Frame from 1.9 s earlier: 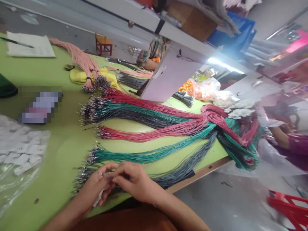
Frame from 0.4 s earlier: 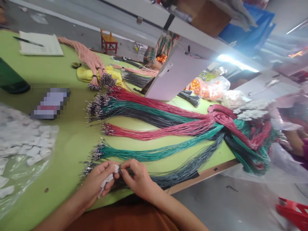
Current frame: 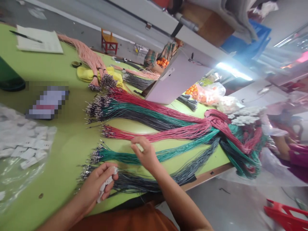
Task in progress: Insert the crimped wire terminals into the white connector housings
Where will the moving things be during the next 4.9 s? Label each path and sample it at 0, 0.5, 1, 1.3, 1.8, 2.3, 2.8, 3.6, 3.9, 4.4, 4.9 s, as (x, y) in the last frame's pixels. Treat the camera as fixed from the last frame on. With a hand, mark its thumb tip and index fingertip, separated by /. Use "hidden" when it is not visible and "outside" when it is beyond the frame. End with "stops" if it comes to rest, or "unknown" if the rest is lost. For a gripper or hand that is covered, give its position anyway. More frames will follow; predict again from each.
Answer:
handful of white connector housings: (105, 185) (106, 185) (106, 186) (106, 185) (106, 187) (107, 187) (107, 187) (105, 176) (108, 178) (111, 175) (106, 181)
white connector housing with wires: (115, 170) (115, 170) (116, 172) (116, 172) (116, 173) (117, 174) (130, 174) hidden hidden hidden hidden
white connector housing with wires: hidden hidden hidden hidden hidden hidden hidden (109, 168) (113, 171) stops
red crimped wire: hidden (146, 137) (146, 146) (131, 162) (128, 172) (124, 174) hidden hidden hidden hidden hidden
grey crimped wire: hidden hidden hidden hidden hidden hidden hidden outside (128, 166) (128, 172) (125, 170)
left hand: (117, 166)/(117, 167) (117, 166)/(117, 167) (118, 168)/(117, 167) (118, 168)/(118, 168) (117, 168)/(117, 167) (119, 169)/(117, 171) (117, 170)/(117, 167) (114, 168)/(113, 162) (116, 169)/(117, 167) (117, 169)/(117, 166) (115, 167)/(117, 165)
right hand: (130, 147)/(129, 149) (146, 140)/(145, 141) (146, 145)/(143, 147) (132, 162)/(130, 165) (129, 169)/(128, 174) (127, 170)/(125, 176) (141, 173)/(139, 181) outside (129, 168)/(125, 170) (131, 171)/(128, 174) (129, 170)/(126, 174)

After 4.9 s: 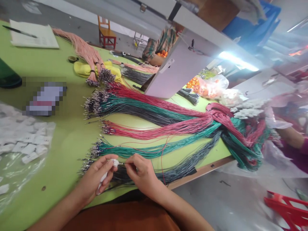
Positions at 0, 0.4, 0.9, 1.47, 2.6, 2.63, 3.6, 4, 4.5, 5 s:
handful of white connector housings: (106, 174) (111, 170) (109, 174) (109, 175) (110, 174) (110, 174) (104, 175) (104, 175) (105, 175) (110, 169)
green crimped wire: hidden hidden hidden (134, 147) (122, 148) (121, 147) (124, 159) (123, 163) (123, 164) (119, 163)
right hand: (129, 163)/(126, 167) (123, 167)/(121, 171) (131, 148)/(130, 151) (136, 146)/(133, 149) (124, 147)/(122, 148) (124, 146)/(122, 148) (125, 160)/(122, 161) (126, 160)/(123, 166) (125, 160)/(124, 168) (121, 161)/(120, 166)

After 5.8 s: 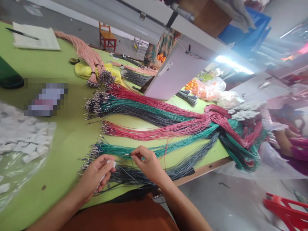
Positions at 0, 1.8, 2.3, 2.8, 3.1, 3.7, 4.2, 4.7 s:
handful of white connector housings: (106, 173) (95, 177) (82, 169) (84, 169) (59, 179) (98, 178) (101, 177) (103, 176)
white connector housing with wires: hidden hidden hidden (90, 156) (52, 158) (106, 164) (108, 166) (110, 167)
grey crimped wire: hidden hidden hidden (128, 168) (140, 184) (120, 162) (118, 165) hidden
left hand: (114, 161)/(114, 160) (107, 158)/(109, 153) (94, 151)/(94, 145) (91, 154)/(94, 153) (70, 152)/(68, 157) (108, 160)/(111, 159) (111, 165)/(114, 160) (112, 165)/(114, 163)

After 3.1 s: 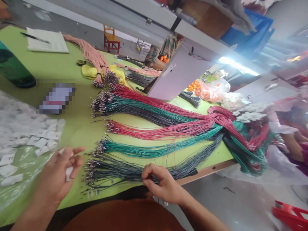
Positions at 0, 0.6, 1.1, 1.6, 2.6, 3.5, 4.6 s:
handful of white connector housings: (68, 171) (103, 172) (106, 172) (108, 171) (105, 172) (107, 170) (107, 172)
white connector housing with wires: (63, 151) (111, 160) (113, 162) stops
grey crimped wire: (143, 179) (124, 159) (122, 161) hidden hidden hidden hidden
green crimped wire: hidden hidden hidden (129, 146) (123, 158) hidden hidden
red crimped wire: hidden hidden hidden hidden hidden (139, 132) (125, 161)
left hand: (79, 147)/(76, 151) (113, 156)/(115, 155) (115, 160)/(118, 157) (116, 161)/(118, 160) (114, 157)/(115, 157) (116, 158)/(116, 158) (116, 159)/(116, 158)
right hand: (145, 178)/(143, 181) (127, 159)/(124, 161) (125, 161)/(122, 167) (128, 148)/(126, 150) (128, 157)/(126, 160) (140, 132)/(138, 135) (128, 158)/(125, 163)

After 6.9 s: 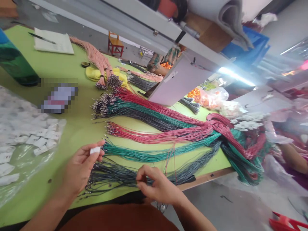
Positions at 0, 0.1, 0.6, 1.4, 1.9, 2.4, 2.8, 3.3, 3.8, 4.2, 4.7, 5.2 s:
handful of white connector housings: (95, 151) (107, 158) (114, 167) (115, 169) (114, 167) (115, 167) (114, 168) (113, 165) (116, 168) (115, 165) stops
grey crimped wire: (137, 182) (120, 199) (127, 161) (122, 169) (128, 170) (128, 170) hidden hidden hidden (128, 169) hidden hidden
green crimped wire: hidden hidden hidden hidden (133, 151) (137, 149) (118, 164) (124, 163) (122, 166) hidden hidden hidden
red crimped wire: hidden hidden hidden hidden hidden hidden hidden hidden hidden (137, 134) (123, 160) (125, 164)
left hand: (101, 151)/(98, 146) (110, 160)/(109, 151) (118, 169)/(116, 163) (116, 172)/(118, 166) (117, 170)/(118, 163) (117, 172)/(119, 164) (118, 170)/(119, 164) (116, 166)/(117, 161) (118, 172)/(118, 165) (118, 167)/(118, 162) stops
right hand: (141, 184)/(139, 185) (129, 198)/(125, 200) (130, 161)/(127, 163) (125, 167)/(122, 173) (135, 151)/(134, 154) (139, 149)/(139, 153) (120, 163)/(117, 166) (128, 161)/(125, 166) (124, 165)/(121, 171) (136, 139)/(134, 143) (129, 156)/(126, 160) (129, 162)/(127, 167)

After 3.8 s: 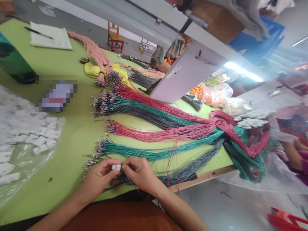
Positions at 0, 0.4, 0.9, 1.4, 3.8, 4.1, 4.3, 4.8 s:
red crimped wire: hidden (138, 133) (123, 160) (126, 164) hidden hidden hidden hidden
handful of white connector housings: hidden hidden hidden hidden hidden hidden (85, 162) (106, 169)
grey crimped wire: hidden hidden hidden hidden hidden hidden (117, 166) (119, 181)
right hand: (125, 164)/(121, 171) (137, 138)/(135, 142) (130, 156)/(127, 159) (130, 161)/(128, 167) (140, 172)/(138, 176) (120, 198)/(115, 193) (121, 166)/(119, 167) (121, 180)/(120, 183)

